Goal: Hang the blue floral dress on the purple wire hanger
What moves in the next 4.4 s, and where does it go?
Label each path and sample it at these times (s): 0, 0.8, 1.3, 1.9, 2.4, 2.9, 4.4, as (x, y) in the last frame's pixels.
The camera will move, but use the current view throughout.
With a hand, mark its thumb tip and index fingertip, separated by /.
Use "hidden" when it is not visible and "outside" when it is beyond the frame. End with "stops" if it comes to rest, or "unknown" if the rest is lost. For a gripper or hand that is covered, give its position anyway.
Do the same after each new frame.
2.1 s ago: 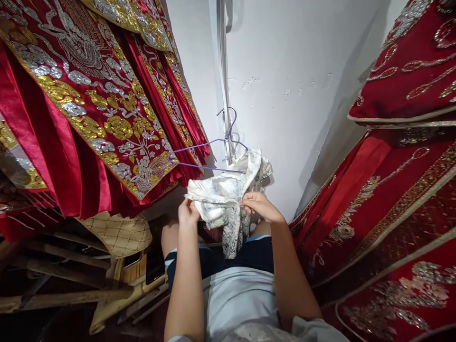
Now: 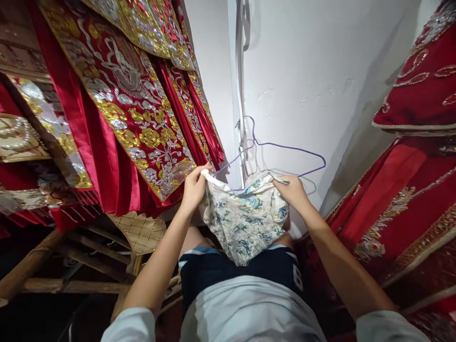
blue floral dress: (244, 219) (252, 203) (246, 205) hidden hidden (231, 205) (239, 201)
purple wire hanger: (262, 158) (247, 151) (245, 150) hidden hidden (239, 151) (239, 151)
left hand: (209, 173)/(216, 170) (209, 157)/(201, 172) (201, 178)/(201, 177) unknown
right hand: (274, 183)/(284, 189) (291, 169)/(289, 172) (306, 177)/(284, 178) unknown

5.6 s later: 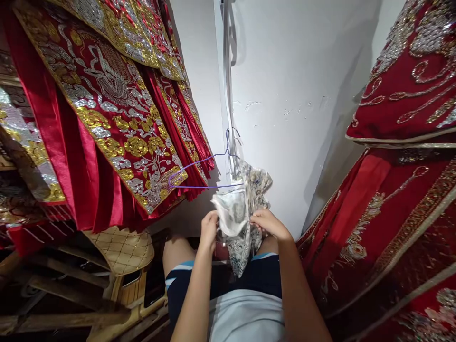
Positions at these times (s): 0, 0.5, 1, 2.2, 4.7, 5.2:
blue floral dress: (242, 214) (243, 249) (249, 290) (226, 227) (243, 196) (175, 265)
purple wire hanger: (219, 167) (219, 167) (219, 167) (241, 169) (221, 149) (235, 150)
left hand: (219, 210)/(220, 213) (253, 221)/(254, 219) unknown

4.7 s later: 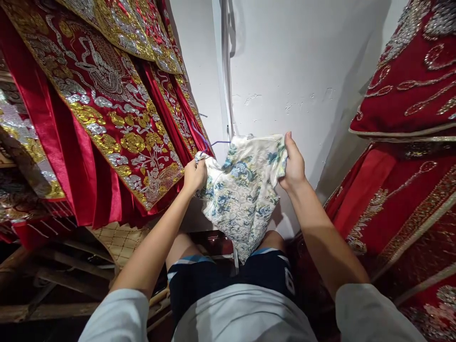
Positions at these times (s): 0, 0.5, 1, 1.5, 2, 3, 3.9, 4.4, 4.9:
blue floral dress: (242, 193) (174, 260) (237, 205) (234, 214) (221, 206) (231, 206) (240, 209) (261, 239) (245, 262)
purple wire hanger: (219, 144) (235, 146) (247, 147) (232, 162) (222, 165) stops
right hand: (287, 135)/(260, 143) (240, 190)/(233, 187) (301, 167)/(296, 171) (300, 188)/(295, 188) (231, 213)/(233, 223) (237, 165)/(237, 172) (245, 221)/(250, 229) unknown

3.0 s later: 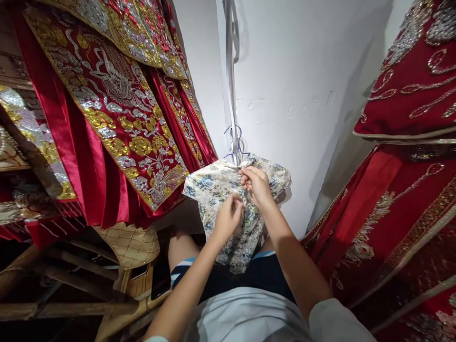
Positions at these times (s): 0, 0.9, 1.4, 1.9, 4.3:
blue floral dress: (235, 207) (243, 211) (266, 241) (249, 264) (244, 208)
left hand: (240, 204)/(240, 198) (215, 206)/(216, 204) (268, 217)/(268, 200) (233, 258)/(226, 256) (211, 190)/(201, 183)
right hand: (241, 167)/(241, 174) (249, 223)/(254, 230) unknown

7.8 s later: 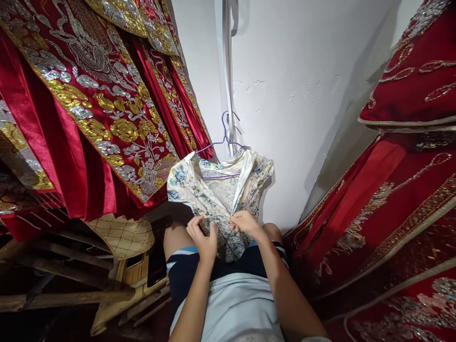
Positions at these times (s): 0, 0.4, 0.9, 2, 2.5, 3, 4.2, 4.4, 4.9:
blue floral dress: (222, 201) (227, 196) (222, 197) (235, 197) (245, 232) (251, 254) (232, 211) (230, 209) (240, 199)
purple wire hanger: (223, 154) (223, 154) (223, 154) (223, 154) (223, 154) (223, 154) (238, 158) (233, 154) (231, 141)
left hand: (212, 221)/(204, 217) (232, 221)/(232, 225) (231, 227)/(232, 229) (194, 199)/(196, 200) (255, 210)/(258, 211) (235, 253)/(227, 255) (200, 165)/(205, 156) (195, 159)/(202, 156) (198, 146)/(194, 153)
right hand: (229, 220)/(231, 227) (231, 211)/(233, 218) (224, 152)/(226, 160) (238, 209)/(241, 214) unknown

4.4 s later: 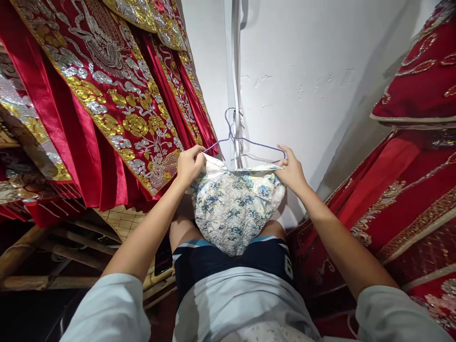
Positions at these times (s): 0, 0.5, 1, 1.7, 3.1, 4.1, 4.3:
blue floral dress: (235, 204) (245, 194) (241, 198) (188, 240) (240, 190) (231, 195) (230, 195)
purple wire hanger: (239, 150) (237, 136) (234, 142) (179, 171) (265, 137) (243, 152) (243, 152)
left hand: (201, 155)/(208, 151) (205, 142)/(201, 149) (205, 155)/(204, 158) (190, 141)/(199, 165) (182, 179)/(209, 175) (221, 211)/(217, 205) (222, 211)/(216, 205)
right hand: (274, 169)/(274, 151) (285, 151)/(282, 156) (286, 156)/(273, 164) (229, 197)/(221, 174) (316, 164)/(310, 167) (231, 208)/(236, 213) (236, 209)/(242, 215)

